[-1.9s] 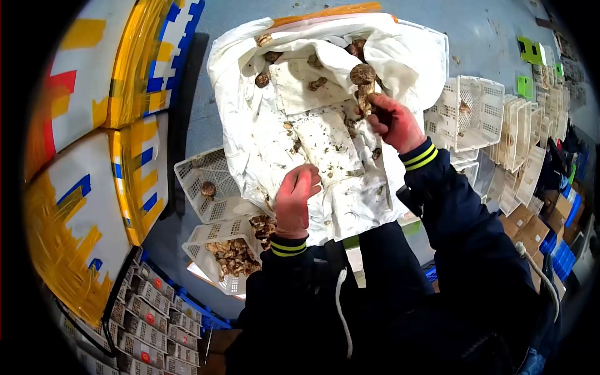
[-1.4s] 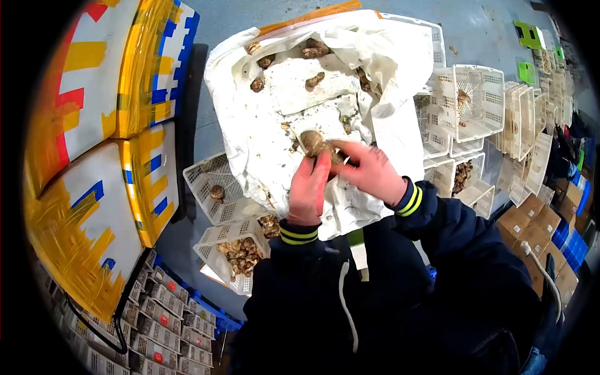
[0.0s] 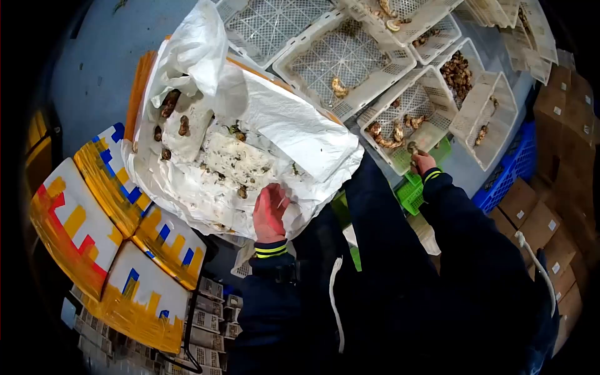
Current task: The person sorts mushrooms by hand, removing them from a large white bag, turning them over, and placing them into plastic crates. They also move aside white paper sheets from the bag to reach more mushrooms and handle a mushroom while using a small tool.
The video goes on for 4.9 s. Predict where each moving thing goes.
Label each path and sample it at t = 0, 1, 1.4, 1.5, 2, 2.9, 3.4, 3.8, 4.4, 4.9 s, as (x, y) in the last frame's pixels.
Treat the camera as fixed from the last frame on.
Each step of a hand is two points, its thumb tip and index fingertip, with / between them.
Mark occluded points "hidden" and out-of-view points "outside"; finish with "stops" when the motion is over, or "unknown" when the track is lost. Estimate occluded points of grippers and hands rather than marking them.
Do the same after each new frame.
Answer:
slender brown mushroom: (203, 99) (203, 99) (203, 99) (203, 99) (209, 98) (209, 226) (214, 241) (208, 241) (221, 230) (252, 210)
stubby brown mushroom: hidden hidden hidden hidden hidden hidden (158, 120) (165, 125) (172, 179) (230, 169)
left hand: (262, 190)/(270, 184) (245, 202)/(237, 196) (237, 213)/(238, 206) (238, 217)/(239, 210) (244, 218)/(249, 208) (217, 214)/(211, 198) (214, 236)/(219, 220) (211, 233)/(218, 220) (215, 217)/(227, 206) (235, 186)/(254, 176)
right hand: (412, 151)/(409, 146) (246, 99)/(248, 95) (237, 129)/(232, 119) (222, 113)/(214, 103) (211, 96)/(210, 79) (209, 217)/(199, 203) (160, 127)/(158, 117) (160, 126)/(158, 116) (174, 190)/(169, 165) (231, 172)/(220, 145)

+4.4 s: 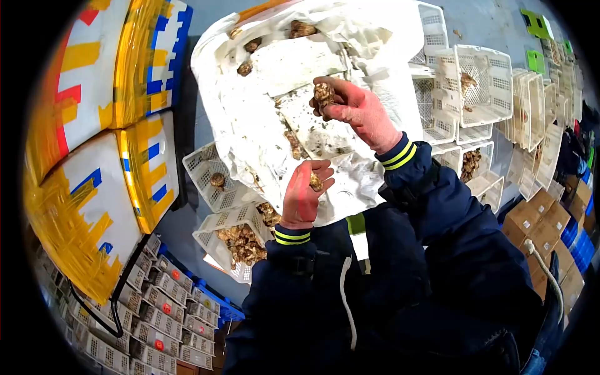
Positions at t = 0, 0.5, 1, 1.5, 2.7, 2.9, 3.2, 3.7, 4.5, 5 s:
slender brown mushroom: (315, 181) (386, 177) (435, 182) (441, 186) (435, 154) (444, 153) (450, 148) (405, 172) hidden hidden
stubby brown mushroom: (323, 97) (402, 136) (457, 156) (464, 160) hidden hidden hidden hidden hidden hidden
left hand: (305, 164)/(319, 160) (379, 150)/(389, 152) (434, 152)/(438, 158) (442, 158)/(443, 165) (424, 140)/(423, 139) (402, 146)/(404, 147) (399, 150)/(402, 154) (391, 159)/(392, 151) (280, 183)/(289, 180) (276, 182)/(283, 175)
right hand: (331, 108)/(319, 81) (416, 140)/(394, 111) (465, 164)/(452, 134) (469, 168)/(461, 139) (438, 161)/(431, 140) (447, 156)/(436, 140) (455, 148)/(444, 134) (411, 176)/(403, 154) (293, 174)/(287, 162) (299, 170)/(294, 155)

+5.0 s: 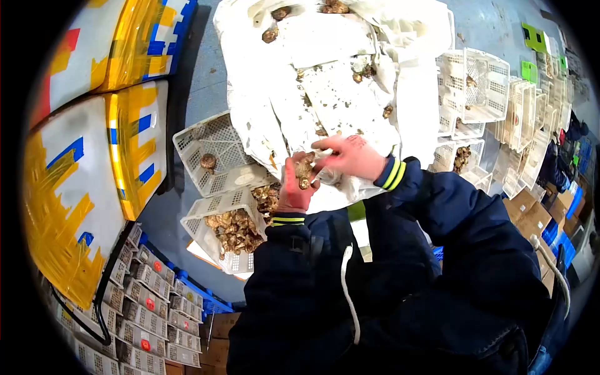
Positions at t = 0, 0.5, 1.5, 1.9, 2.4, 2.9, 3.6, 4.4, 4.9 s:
joined mushroom cluster: (334, 7) (334, 7) (332, 9) (334, 7) (337, 12) (366, 95) (442, 148) (474, 171) (476, 166)
handful of small mushrooms: (304, 172) (335, 160) (324, 177) (334, 159) (337, 171) (367, 145) (424, 177) (455, 191) (385, 175)
left hand: (296, 159)/(303, 152) (323, 142)/(334, 139) (321, 163)/(324, 160) (331, 141)/(338, 138) (333, 151)/(339, 144) (363, 115)/(365, 114) (431, 162)/(425, 160) (461, 175)/(458, 176) (388, 149)/(390, 154)
right hand: (328, 146)/(323, 130) (365, 125)/(361, 114) (334, 8)/outside (352, 13)/(349, 3) (353, 0)/outside (391, 106)/(373, 71) (457, 164)/(453, 132) (475, 178)/(475, 163) (479, 174)/(477, 158)

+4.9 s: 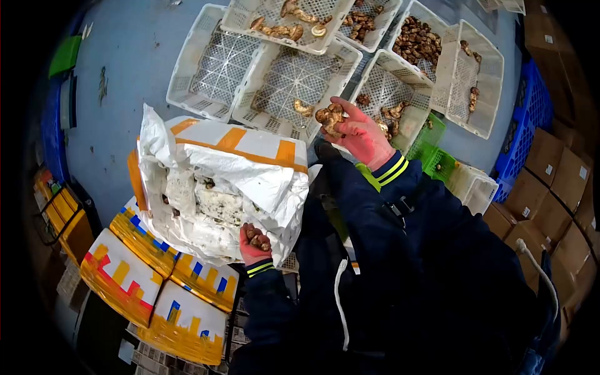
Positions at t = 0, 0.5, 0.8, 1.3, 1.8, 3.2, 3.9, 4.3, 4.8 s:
joined mushroom cluster: (330, 118) (361, 70) hidden hidden hidden hidden hidden hidden hidden
handful of small mushrooms: (257, 238) (268, 238) (264, 240) (243, 276) (230, 277) (224, 269) (224, 252) (219, 265) (223, 276)
left hand: (241, 223)/(246, 223) (252, 224)/(257, 215) (249, 229)/(249, 222) (227, 268)/(230, 259) (219, 268)/(220, 262) (214, 270)/(213, 258) (212, 252)/(216, 240) (211, 263)/(213, 256) (216, 272)/(218, 265)
right hand: (341, 124)/(332, 97) (364, 64)/(367, 58) (330, 66)/(326, 62) (171, 216)/(169, 210) (174, 224)/(164, 214) (218, 226)/(213, 223) (192, 217)/(188, 213) (165, 205)/(161, 200) (169, 205)/(163, 201)

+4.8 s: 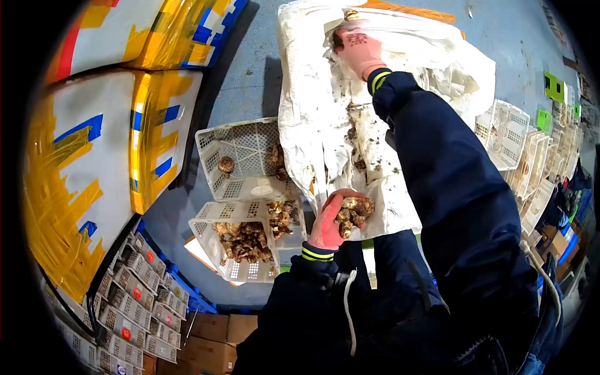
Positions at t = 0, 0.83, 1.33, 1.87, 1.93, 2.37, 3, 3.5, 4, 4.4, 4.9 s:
dark-capped mushroom: (337, 41) (421, 136) (476, 193) (475, 233) hidden hidden hidden hidden hidden hidden hidden
handful of small mushrooms: (353, 215) (374, 197) (442, 208) (473, 237) (477, 243) hidden hidden hidden hidden hidden hidden
soiled white paper sheet: (367, 127) (367, 127) (367, 127) (367, 127) (367, 127) (367, 127) (367, 127) (367, 127) (377, 118) (393, 76) (380, 67)
left hand: (335, 194)/(354, 192) (372, 185)/(375, 173) (443, 189)/(446, 186) (478, 224)/(475, 228) (484, 228)/(480, 232) (489, 240)/(482, 239) (352, 211)/(333, 208) (318, 219)/(313, 216) (364, 212)/(333, 188) (345, 158)/(303, 139) (356, 121)/(320, 99)
right hand: (337, 42)/(340, 29) (441, 135)/(420, 115) (490, 200)/(482, 178) (483, 236)/(482, 230) (485, 241)/(484, 234) (470, 241)/(472, 234) (461, 207)/(456, 196) (408, 188)/(405, 182) (468, 93)/(467, 73) (468, 128)/(488, 121) (417, 113)/(416, 101)

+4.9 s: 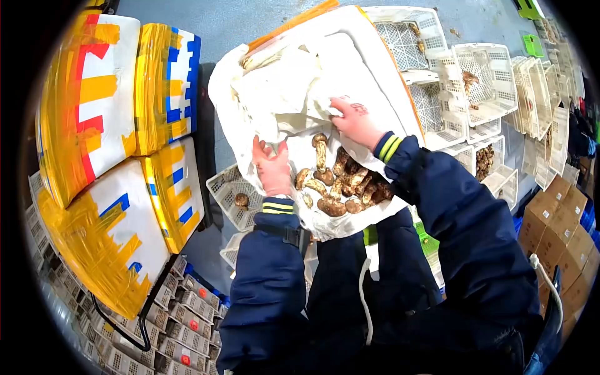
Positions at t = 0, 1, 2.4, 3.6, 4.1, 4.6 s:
soiled white paper sheet: (286, 89) (279, 96) (294, 147) (296, 140) (286, 111) (302, 125)
left hand: (285, 141)/(256, 135) (271, 127)/(269, 126) (308, 178)/(312, 170) (278, 187)/(281, 178) (278, 149)/(291, 141) (317, 189)/(318, 170)
right hand: (333, 110)/(329, 100) (294, 81)/(298, 76) (346, 175)/(342, 146) (339, 102)/(347, 73) (302, 160)/(298, 154) (330, 201)/(319, 158)

